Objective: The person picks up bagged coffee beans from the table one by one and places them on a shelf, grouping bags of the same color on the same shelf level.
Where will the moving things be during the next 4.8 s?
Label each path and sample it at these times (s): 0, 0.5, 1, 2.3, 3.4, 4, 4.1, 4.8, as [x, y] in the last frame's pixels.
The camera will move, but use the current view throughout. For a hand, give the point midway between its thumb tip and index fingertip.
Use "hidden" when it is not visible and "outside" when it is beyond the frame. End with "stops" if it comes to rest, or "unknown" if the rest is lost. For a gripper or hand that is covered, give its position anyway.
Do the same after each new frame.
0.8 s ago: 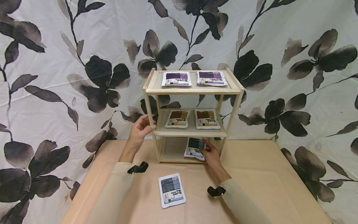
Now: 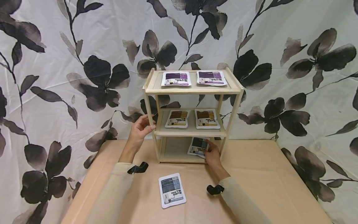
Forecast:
right hand: [210, 145] [209, 147] [211, 146] [208, 145] [186, 162] [180, 174] [180, 174] [179, 178]

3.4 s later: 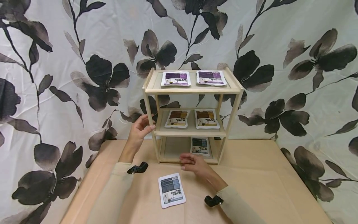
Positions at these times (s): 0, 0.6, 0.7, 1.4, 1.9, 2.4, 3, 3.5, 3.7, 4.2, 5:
gray-blue and white coffee bag: [172, 190] [172, 190] [172, 190] [171, 191] [171, 192] [172, 188] [174, 184] [177, 181] [177, 179] [179, 173] [179, 159]
right hand: [185, 161] [180, 174] [179, 174] [178, 178] [176, 183] [176, 182] [179, 179] [183, 178] [184, 176] [187, 168] [188, 157]

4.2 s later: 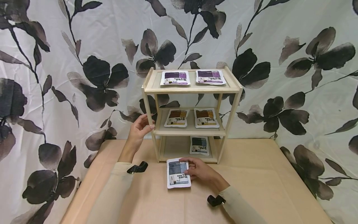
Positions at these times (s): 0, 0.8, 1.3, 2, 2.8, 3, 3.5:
gray-blue and white coffee bag: [178, 172] [178, 159] [178, 153] [177, 148] [177, 145] stops
right hand: [186, 167] [188, 156] [187, 150] [186, 145] stops

